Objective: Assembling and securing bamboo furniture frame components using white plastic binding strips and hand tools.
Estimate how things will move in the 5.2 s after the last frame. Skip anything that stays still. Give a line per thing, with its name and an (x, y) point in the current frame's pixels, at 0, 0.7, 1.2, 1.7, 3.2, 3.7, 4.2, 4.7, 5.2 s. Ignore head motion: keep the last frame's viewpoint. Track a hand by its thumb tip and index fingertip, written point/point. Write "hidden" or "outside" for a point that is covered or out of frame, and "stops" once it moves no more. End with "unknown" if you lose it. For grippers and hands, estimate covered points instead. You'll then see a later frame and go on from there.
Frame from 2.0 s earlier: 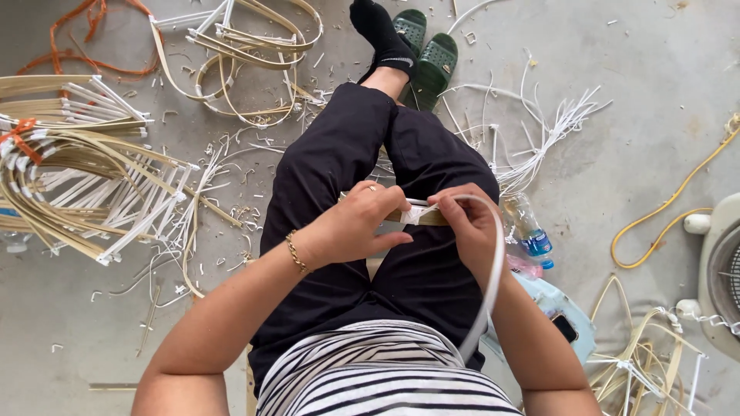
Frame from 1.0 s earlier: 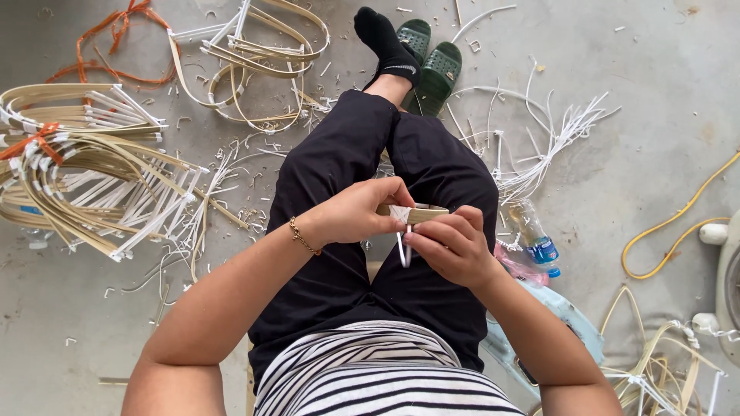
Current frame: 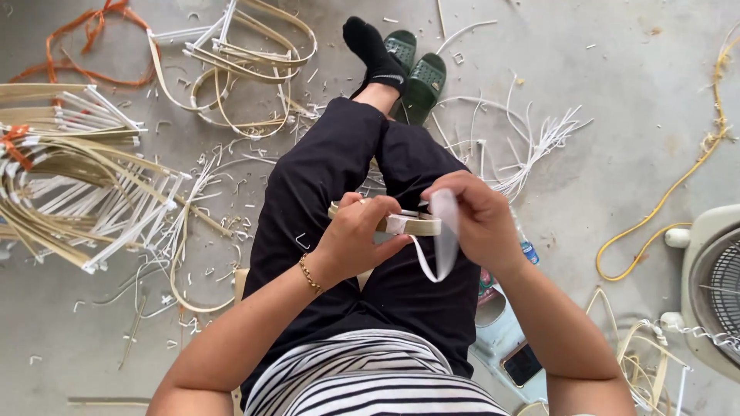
U-shaped bamboo frame with white crossbars: (399, 223) (381, 217) (381, 218) (384, 219) (399, 211) (402, 219) (400, 215) (390, 204) (467, 217)
white plastic binding strip: (443, 237) (427, 148) (441, 138) (431, 128) (377, 141) (389, 199) (388, 308) (519, 261) (598, 314)
left hand: (410, 242)/(396, 213) (413, 237)/(391, 210) (413, 235)/(388, 209) (410, 237)/(388, 207) (402, 208)/(376, 186) (399, 208)/(375, 184) (403, 204)/(387, 180) (420, 239)/(402, 228) (441, 228)/(449, 222)
right hand: (438, 200)/(432, 191) (402, 198)/(409, 180) (402, 204)/(401, 187) (401, 209)/(401, 193) (398, 231)/(396, 227) (408, 248)/(413, 252) (395, 237)/(402, 227) (445, 202)/(447, 204) (490, 253)/(504, 253)

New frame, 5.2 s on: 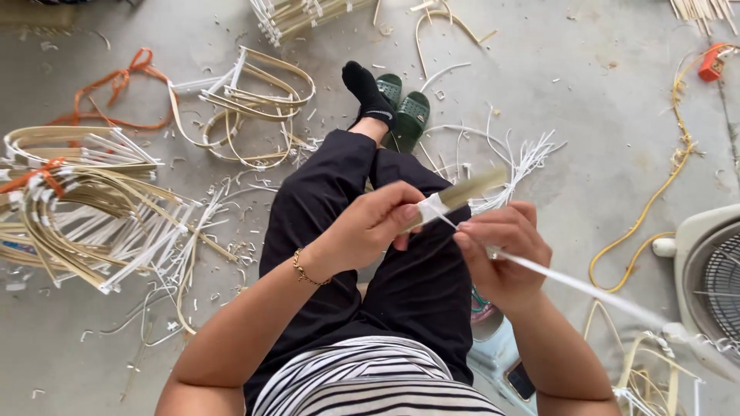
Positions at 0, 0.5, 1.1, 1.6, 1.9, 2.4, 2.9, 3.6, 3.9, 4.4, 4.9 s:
U-shaped bamboo frame with white crossbars: (439, 205) (409, 248) (410, 246) (423, 205) (384, 184) (433, 231) (453, 241) (470, 252) (465, 243) (464, 241) (457, 271)
white plastic binding strip: (555, 275) (477, 315) (563, 152) (337, 161) (358, 159) (389, 157) (394, 219) (402, 203) (405, 215) (418, 209) (419, 221)
left hand: (417, 216)/(425, 211) (411, 248)/(420, 225) (394, 200)/(416, 184) (360, 215)/(370, 214) (355, 219)/(362, 217) (362, 219)/(369, 214) (371, 220)/(379, 214) (372, 219)/(382, 216) (372, 221)/(382, 219) (374, 223)/(384, 221) (382, 236)/(391, 237)
right hand: (460, 232)/(471, 229) (434, 270)/(433, 253) (488, 200)/(472, 202) (358, 213)/(346, 184) (396, 216)/(398, 211) (411, 217)/(410, 209) (378, 244)/(380, 238) (380, 227)/(382, 224) (381, 230)/(382, 227) (386, 227)/(390, 220) (400, 228)/(401, 219)

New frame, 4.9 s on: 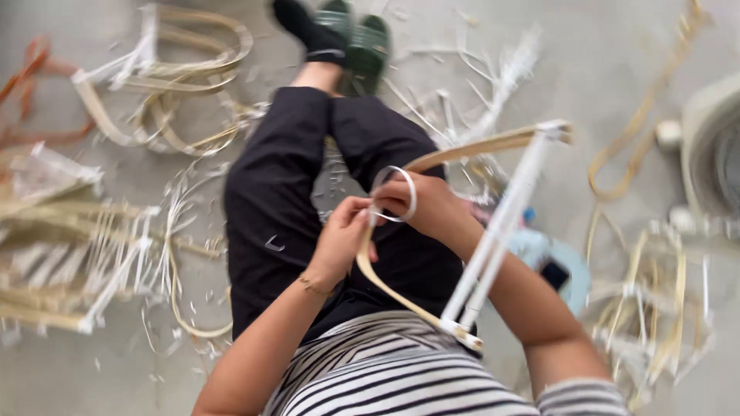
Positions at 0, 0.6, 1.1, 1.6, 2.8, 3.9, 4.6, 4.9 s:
U-shaped bamboo frame with white crossbars: (457, 225) (368, 206) (346, 188) (446, 228) (446, 216) (363, 235) (392, 335) (356, 274)
white plastic binding strip: (399, 185) (399, 197) (389, 197) (398, 178) (378, 192) (349, 179) (446, 220) (427, 244)
left hand: (366, 208)/(377, 205) (372, 212)/(379, 210) (370, 211)/(373, 206) (364, 193)/(369, 190) (365, 197)/(374, 197) (373, 203)/(378, 201) (382, 263)/(394, 269) (402, 264)/(416, 267)
right hand: (380, 198)/(379, 188) (409, 207)/(415, 197) (415, 184)/(401, 181) (400, 184)/(398, 174) (389, 193)/(391, 176) (410, 198)/(421, 196) (408, 274)/(406, 266) (436, 271)/(450, 267)

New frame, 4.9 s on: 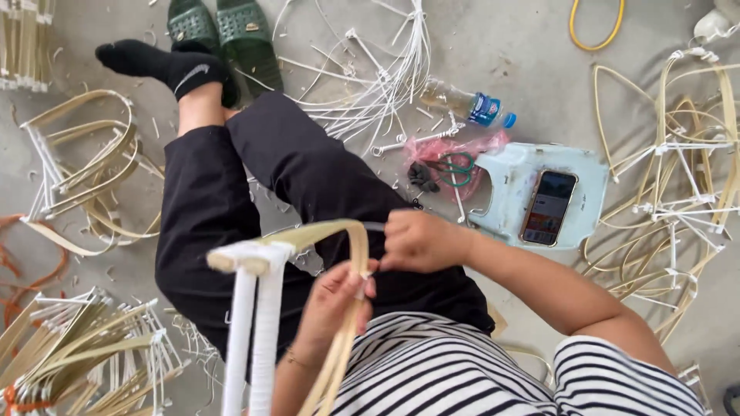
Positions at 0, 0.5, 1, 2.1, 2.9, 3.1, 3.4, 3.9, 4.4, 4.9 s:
U-shaped bamboo frame with white crossbars: (301, 306) (212, 240) (255, 193) (275, 133) (201, 181) (274, 183) (288, 201) (92, 312) (156, 194) (203, 226)
white plastic binding strip: (372, 228) (379, 205) (369, 178) hidden hidden hidden hidden hidden hidden hidden
white plastic binding strip: hidden hidden hidden hidden hidden (374, 163) (360, 201) (222, 214) (134, 187) (222, 194)
green-handled scissors: (452, 169) (440, 190) (425, 219) (435, 159) (448, 154) (448, 154) (448, 154) (448, 154) (430, 165) (393, 196)
bundle of white plastic strips: (393, 81) (393, 81) (393, 81) (393, 81) (393, 81) (374, 66) (383, 102) (365, 30) stops
left hand: (346, 271)/(366, 261) (315, 200)/(339, 185) (317, 163)/(359, 153) (286, 175)/(289, 157) (242, 240)/(246, 224) (315, 229)/(324, 218) (334, 260)/(337, 262) (73, 340)/(81, 330) (190, 231)/(201, 221) (230, 200)/(242, 195)
right hand: (391, 252)/(407, 239) (456, 171)/(443, 155) (421, 238)/(408, 202) (430, 170)/(434, 148) (401, 146)/(403, 156) (372, 221)/(375, 226) (360, 166)/(335, 191) (430, 91)/(426, 92) (442, 165)/(432, 143) (403, 183)/(393, 152)

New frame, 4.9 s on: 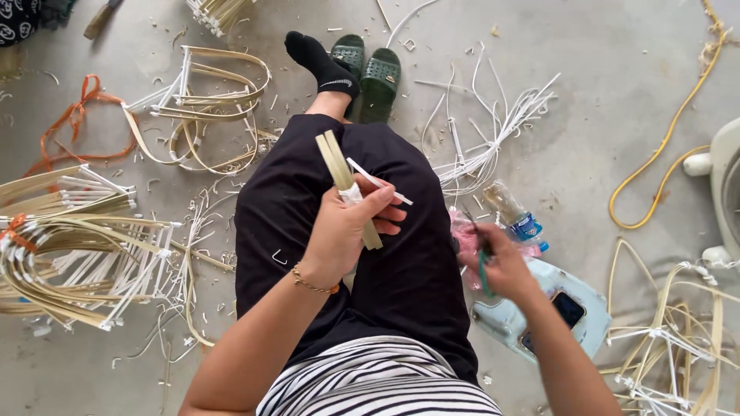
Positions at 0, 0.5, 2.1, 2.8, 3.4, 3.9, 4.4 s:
U-shaped bamboo frame with white crossbars: (349, 194) (337, 201) (321, 161) (332, 223) (324, 217) (319, 217) (342, 219)
white plastic binding strip: (379, 181) (373, 191) (615, 186) (381, 161) (388, 199) (389, 215) (293, 113)
green-handled scissors: (481, 257) (438, 257) (495, 247) stops
left hand: (384, 188)/(389, 191) (382, 200)/(386, 202) (294, 179)/(309, 189) (314, 220)/(313, 230) (323, 229)/(322, 219) (316, 224)/(321, 203) (325, 238)/(322, 210)
right hand: (462, 261)/(464, 236) (421, 242)/(428, 227) outside (348, 186)/(343, 180) (330, 236)/(331, 238) (329, 231)/(333, 226) (322, 199)/(337, 205)

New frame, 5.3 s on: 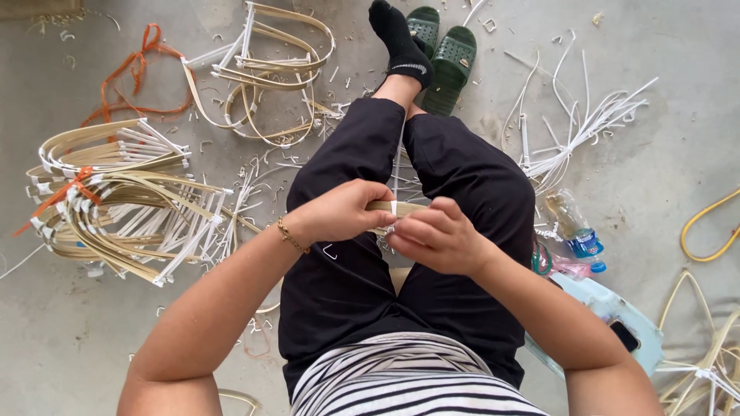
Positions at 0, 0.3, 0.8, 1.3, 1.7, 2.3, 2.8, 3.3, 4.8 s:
U-shaped bamboo frame with white crossbars: (399, 211) (414, 219) (411, 226) (401, 222) (399, 223) (414, 225) (411, 233) (427, 200) (440, 170)
white plastic binding strip: (399, 162) (424, 295) (420, 206) (415, 166) (437, 257) (438, 153) (451, 213) (444, 136) (510, 169)
left hand: (393, 222)/(390, 216) (390, 221)/(391, 206) (394, 242)/(396, 217) (393, 230)/(394, 214) (392, 239)/(395, 224) (393, 234)/(396, 217) (396, 248)/(400, 222) (371, 184)/(396, 163) (381, 205)/(402, 214)
right hand: (401, 241)/(392, 238) (394, 260)/(404, 253) (389, 193)/(400, 204) (429, 225)/(428, 223) (404, 215)/(407, 213) (442, 198)/(441, 200) (405, 200)/(411, 205) (496, 108)/(486, 114) (404, 191)/(409, 182)

